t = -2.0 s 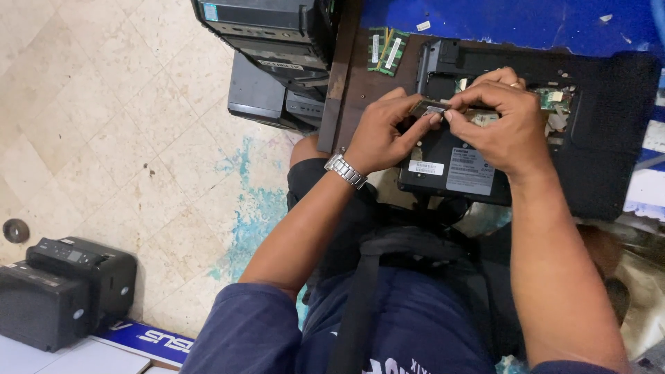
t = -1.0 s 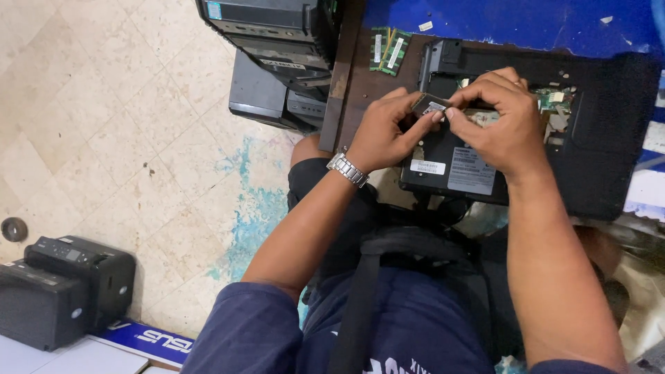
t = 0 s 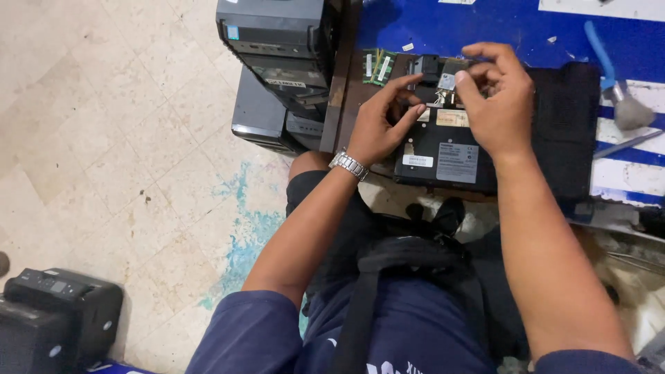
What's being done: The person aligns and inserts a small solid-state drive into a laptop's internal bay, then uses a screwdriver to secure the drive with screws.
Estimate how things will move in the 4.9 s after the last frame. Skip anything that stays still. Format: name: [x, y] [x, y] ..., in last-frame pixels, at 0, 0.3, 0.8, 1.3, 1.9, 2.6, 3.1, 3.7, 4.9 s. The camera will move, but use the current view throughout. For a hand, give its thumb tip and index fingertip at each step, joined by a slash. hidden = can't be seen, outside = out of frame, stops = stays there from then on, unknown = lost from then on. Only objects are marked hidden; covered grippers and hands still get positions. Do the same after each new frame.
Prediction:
small solid-state drive card with white label: [450, 76] [470, 79] [455, 91] [450, 92] [447, 92] [447, 96] [445, 96] [442, 94] [438, 94]
left hand: [422, 109]/[421, 77] [420, 104]/[421, 78] [434, 109]/[436, 77] [430, 88]/[434, 81] [434, 83]/[427, 79] [428, 82]/[427, 83] [423, 88]/[427, 79] [417, 103]/[418, 93] [409, 107]/[420, 91]
right hand: [461, 73]/[466, 53] [476, 85]/[483, 62] [457, 103]/[473, 78] [451, 105]/[464, 82] [453, 104]/[460, 84] [452, 105]/[458, 86] [449, 105]/[455, 86] [443, 108]/[453, 88] [441, 108]/[447, 87]

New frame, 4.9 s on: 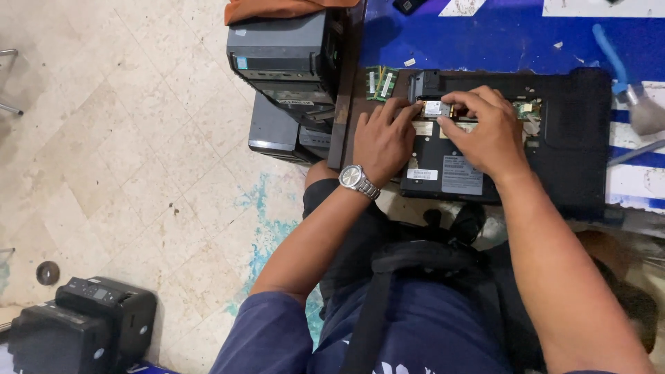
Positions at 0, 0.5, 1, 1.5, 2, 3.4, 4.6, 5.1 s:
left hand: [410, 122]/[420, 107] [408, 118]/[417, 106] [410, 120]/[420, 105] [411, 121]/[418, 110] [408, 121]/[419, 106] [409, 122]/[418, 111] [423, 114]/[418, 100] [426, 116]/[425, 98]

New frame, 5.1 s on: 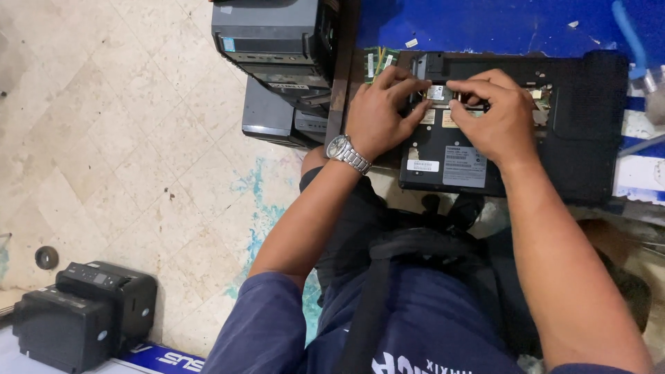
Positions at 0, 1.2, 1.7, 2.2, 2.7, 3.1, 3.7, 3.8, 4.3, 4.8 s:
right hand: [452, 101]/[450, 84] [484, 83]/[475, 72] [484, 84]/[473, 76] [483, 83]/[472, 77] [485, 82]/[472, 76] [484, 82]/[473, 77] [485, 83]/[472, 80] [484, 83]/[472, 80] [468, 90]/[457, 83] [445, 98]/[438, 88]

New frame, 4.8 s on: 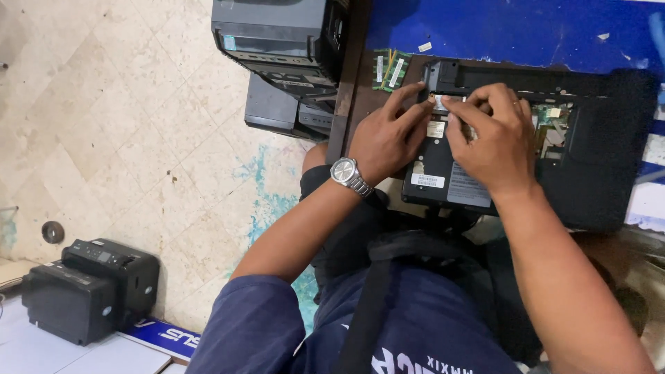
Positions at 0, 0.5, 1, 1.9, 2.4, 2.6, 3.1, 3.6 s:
blue-handled paintbrush: [660, 44] [660, 44] [660, 44] [660, 44] [660, 44] [660, 44] outside outside
left hand: [429, 117]/[433, 107] [425, 119]/[433, 105] [425, 119]/[432, 101] [423, 100]/[434, 94] [435, 101]/[434, 95] [435, 107]/[440, 86] stops
right hand: [454, 115]/[448, 104] [455, 117]/[444, 104] [457, 116]/[442, 105] [538, 126]/[534, 117] outside outside outside outside

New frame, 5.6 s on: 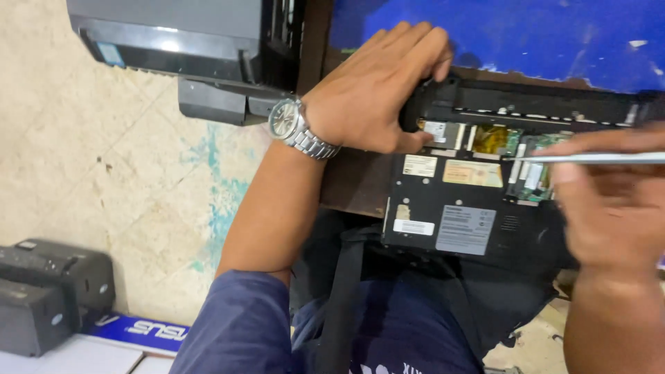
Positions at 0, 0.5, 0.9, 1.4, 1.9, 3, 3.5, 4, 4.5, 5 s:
small solid-state drive card with white label: [439, 133] [433, 120] stops
silver precision screwdriver: [603, 159] [514, 141] [502, 149] [502, 149] [493, 165] [499, 151] [499, 148] [493, 151] [494, 143] [494, 142]
left hand: [426, 141]/[432, 82] [425, 127]/[427, 69] [418, 117]/[426, 68] [413, 117]/[424, 70] [416, 120]/[423, 72] [409, 111]/[417, 78] [420, 117]/[417, 78] [420, 117]/[416, 79] [418, 117]/[416, 83] [419, 115]/[425, 93]
right hand: [568, 154]/[580, 155] [451, 128]/[466, 129] [446, 133]/[458, 136] [446, 136]/[461, 137] [446, 145]/[446, 142] [448, 143]/[464, 142] [445, 139]/[461, 141] [436, 151]/[448, 146] [451, 148]/[463, 144] [442, 148]/[452, 141]

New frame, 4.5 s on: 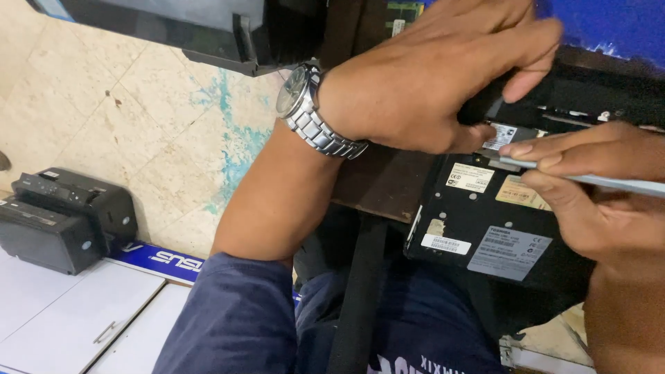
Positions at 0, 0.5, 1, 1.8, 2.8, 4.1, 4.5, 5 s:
small solid-state drive card with white label: [507, 138] [511, 135] [510, 137] [507, 139] [509, 139] [518, 141] [526, 146] [522, 149]
silver precision screwdriver: [590, 178] [591, 176] [593, 185] [592, 195] [598, 210] [623, 202] [615, 209] [624, 180]
left hand: [487, 128]/[504, 90] [489, 125]/[513, 106] [492, 120]/[530, 90] [492, 122]/[515, 93] [495, 133]/[509, 90] [498, 133]/[525, 86] [504, 127]/[537, 91] [496, 136]/[535, 87]
right hand: [523, 170]/[542, 170] [511, 169]/[527, 164] [512, 172]/[530, 166] [509, 176]/[519, 175] [501, 185]/[523, 191] [517, 176]/[535, 179] [505, 184]/[537, 188] [533, 146]/[555, 156]

